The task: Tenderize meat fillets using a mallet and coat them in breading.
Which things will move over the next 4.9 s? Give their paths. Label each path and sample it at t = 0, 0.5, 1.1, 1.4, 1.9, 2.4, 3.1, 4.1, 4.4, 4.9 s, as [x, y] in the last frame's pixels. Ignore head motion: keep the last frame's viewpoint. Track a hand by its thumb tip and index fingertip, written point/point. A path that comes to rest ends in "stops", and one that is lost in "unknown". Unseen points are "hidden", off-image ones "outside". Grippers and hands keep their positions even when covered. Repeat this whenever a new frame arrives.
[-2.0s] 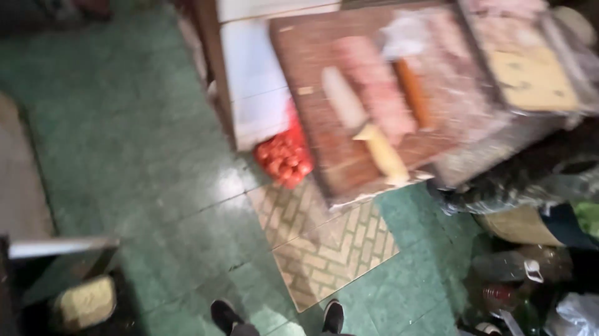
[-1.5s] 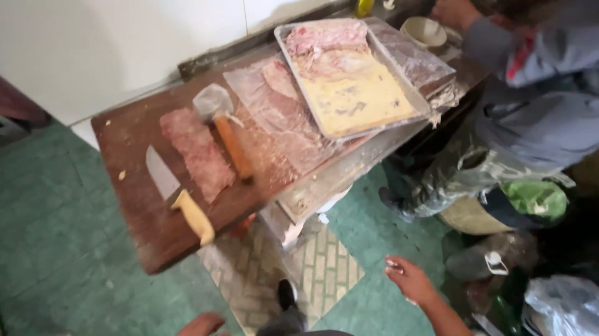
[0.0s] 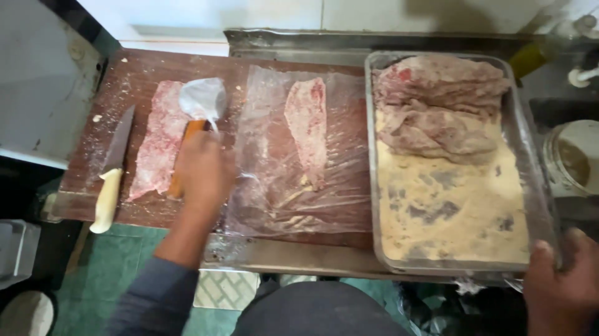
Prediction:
wooden-handled mallet with plastic-wrapped head: [197, 121] [224, 100] [313, 73] [299, 93] [222, 192] [195, 211] [236, 111] [304, 149] [302, 168] [286, 164]
left hand: [215, 144]/[223, 139] [238, 131]/[232, 116] [310, 90]/[299, 85] [301, 119]/[301, 111] [225, 215]/[225, 206] [196, 233]/[201, 217] [241, 141]/[242, 130] [292, 170]/[285, 163] [283, 189]/[277, 180] [278, 191]/[275, 170]
right hand: [545, 249]/[574, 236] [292, 209]/[304, 182] [289, 215]/[307, 187] [295, 210]/[311, 181] [472, 193]/[474, 197] [416, 190]/[426, 195] [304, 177]/[312, 158] [295, 210]/[307, 188] [295, 207]/[305, 193] [316, 198]/[326, 176]

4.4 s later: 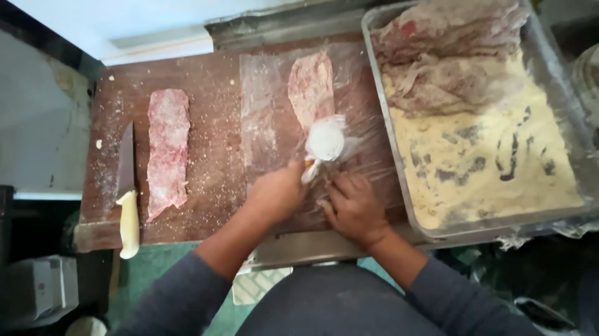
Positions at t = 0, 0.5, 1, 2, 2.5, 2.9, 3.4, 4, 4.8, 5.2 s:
knife with cream handle: [127, 192] [127, 192] [127, 192] [127, 192] [127, 192] [127, 192] [127, 192] [127, 192] [101, 202] [133, 228]
wooden-handled mallet with plastic-wrapped head: [316, 159] [300, 159] [286, 80] [319, 77] [319, 127] [312, 153] [266, 185] [272, 238] [227, 215] [227, 215]
tapered floured meat fillet: [313, 98] [313, 98] [313, 98] [313, 98] [313, 98] [313, 98] [313, 98] [306, 106] [247, 35] [182, 152]
left hand: [302, 184]/[293, 175] [298, 189]/[289, 166] [300, 106]/[286, 101] [320, 101]/[307, 94] [313, 149]/[302, 148] [301, 180]/[292, 174] [280, 214]/[268, 186] [282, 238]/[273, 213] [97, 229]/[94, 216] [129, 259]/[110, 224]
right hand: [317, 200]/[324, 183] [338, 187]/[343, 162] [320, 197]/[324, 174] [321, 199]/[324, 175] [324, 199]/[327, 179] [329, 196]/[331, 190] [323, 197]/[328, 174] [319, 151]/[319, 150] outside [210, 215]/[209, 208]

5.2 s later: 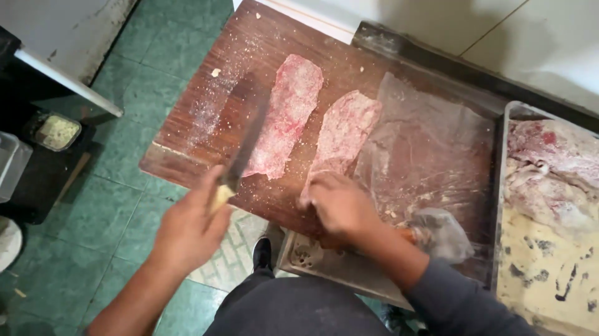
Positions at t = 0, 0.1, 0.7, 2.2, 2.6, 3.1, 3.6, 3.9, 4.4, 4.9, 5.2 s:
knife with cream handle: [230, 180] [255, 177] [332, 118] [212, 134] stops
wooden-handled mallet with plastic-wrapped head: [412, 235] [412, 235] [412, 235] [417, 235] [337, 244] [287, 257] [307, 191] [326, 173] [312, 176] [312, 176] [320, 174]
tapered floured meat fillet: [342, 138] [343, 140] [343, 140] [428, 128] [504, 141] [458, 146] stops
thin sliver of meat: hidden hidden hidden [326, 128] [326, 128] [326, 128] [378, 128] [434, 185] [417, 177] [409, 180] [408, 183]
left hand: [227, 214]/[220, 167] [245, 207]/[247, 165] [318, 150]/[325, 121] [388, 242]/[394, 226] [310, 269]/[314, 236] [267, 293]/[264, 256] [289, 223]/[287, 193] [328, 208]/[326, 180] [408, 196]/[402, 184] [424, 205]/[398, 183] [341, 185]/[335, 169]
right hand: [311, 206]/[309, 197] [318, 210]/[307, 188] [349, 121]/[353, 110] [467, 114]/[487, 100] [524, 86]/[535, 95] [361, 102]/[351, 93] [401, 135]/[390, 135] [440, 183]/[433, 176] [428, 175]/[427, 171] [400, 162]/[398, 155] [410, 160]/[404, 152]

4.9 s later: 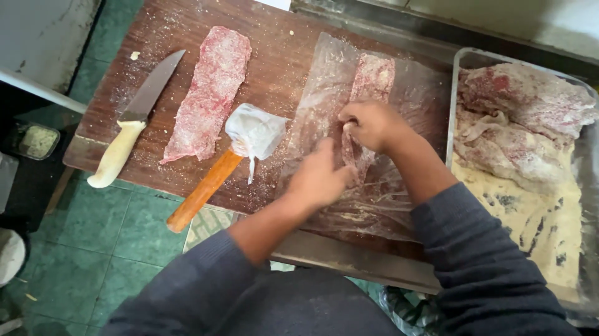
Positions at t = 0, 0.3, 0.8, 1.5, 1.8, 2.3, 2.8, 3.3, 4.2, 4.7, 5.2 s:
wooden-handled mallet with plastic-wrapped head: [236, 153] [246, 151] [296, 134] [361, 139] [357, 154] [340, 192] [256, 196] [241, 213] [233, 208] [251, 219] [236, 224]
left hand: [357, 172]/[335, 152] [252, 159]/[244, 143] [288, 166]/[287, 141] [344, 163]/[345, 133] [349, 176]/[346, 150] [324, 211]/[334, 185] [264, 228]/[265, 211] [244, 237]/[248, 214] [238, 237]/[244, 206] [255, 246]/[258, 228] [239, 248]/[243, 227]
right hand: [344, 130]/[344, 124] [353, 127]/[348, 119] [349, 181]/[349, 174] [360, 191]/[358, 186] [360, 195]/[358, 189] [463, 244]/[464, 232] [529, 226]/[531, 207] [504, 281]/[497, 283] [504, 202]/[504, 193] [482, 208]/[482, 200] [379, 129]/[374, 132]

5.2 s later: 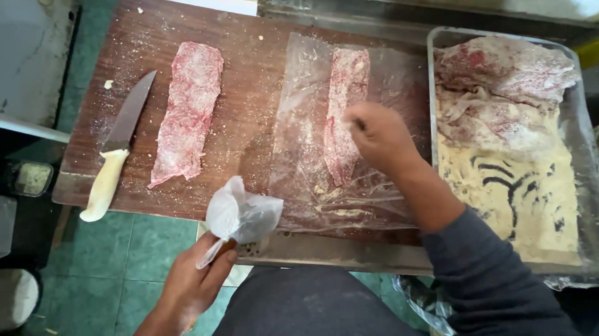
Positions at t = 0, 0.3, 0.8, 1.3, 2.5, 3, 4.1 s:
wooden-handled mallet with plastic-wrapped head: [228, 233] [222, 223] [259, 222] [235, 231] [300, 195] [261, 184] [365, 58]
tapered floured meat fillet: [344, 112] [344, 112] [344, 112] [344, 112] [344, 109] [376, 55] [360, 139]
left hand: [230, 258]/[233, 236] [224, 251]/[228, 221] [261, 250]/[264, 225] [236, 257]/[238, 235] [293, 212]/[294, 191] [261, 203]/[264, 194] [361, 86]/[350, 58]
right hand: [353, 122]/[350, 126] [494, 174]/[487, 153] [531, 180]/[534, 173] [370, 123]/[364, 126] [363, 64]/[356, 58] outside [343, 201]/[339, 194]

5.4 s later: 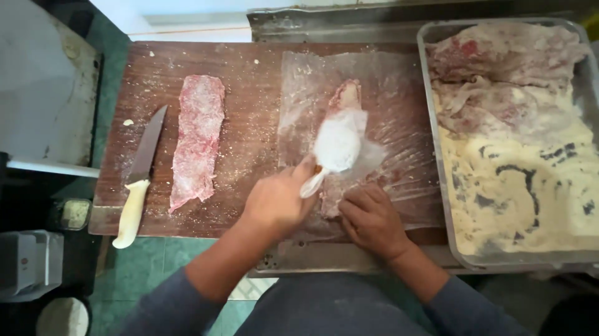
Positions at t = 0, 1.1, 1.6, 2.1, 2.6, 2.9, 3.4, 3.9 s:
knife with cream handle: [139, 179] [139, 179] [139, 179] [120, 176] [217, 212] [225, 208] [165, 253] [116, 180]
wooden-handled mallet with plastic-wrapped head: [326, 163] [306, 207] stops
tapered floured meat fillet: [342, 107] [208, 79] [187, 141] [228, 138] [218, 136] [218, 136] [218, 136] [239, 135]
left hand: [315, 187]/[311, 157] [208, 176]/[190, 128] [173, 194]/[167, 172] [143, 187]/[128, 169] [182, 246]/[196, 212] [186, 241]/[207, 214] [128, 289]/[140, 258] [105, 207]/[97, 180]
right hand: [340, 211]/[340, 207] outside [203, 81]/[197, 76] [235, 76]/[230, 54] [234, 253]/[238, 204] [232, 250]/[236, 204] [244, 215]/[258, 211] [244, 86]/[238, 70]

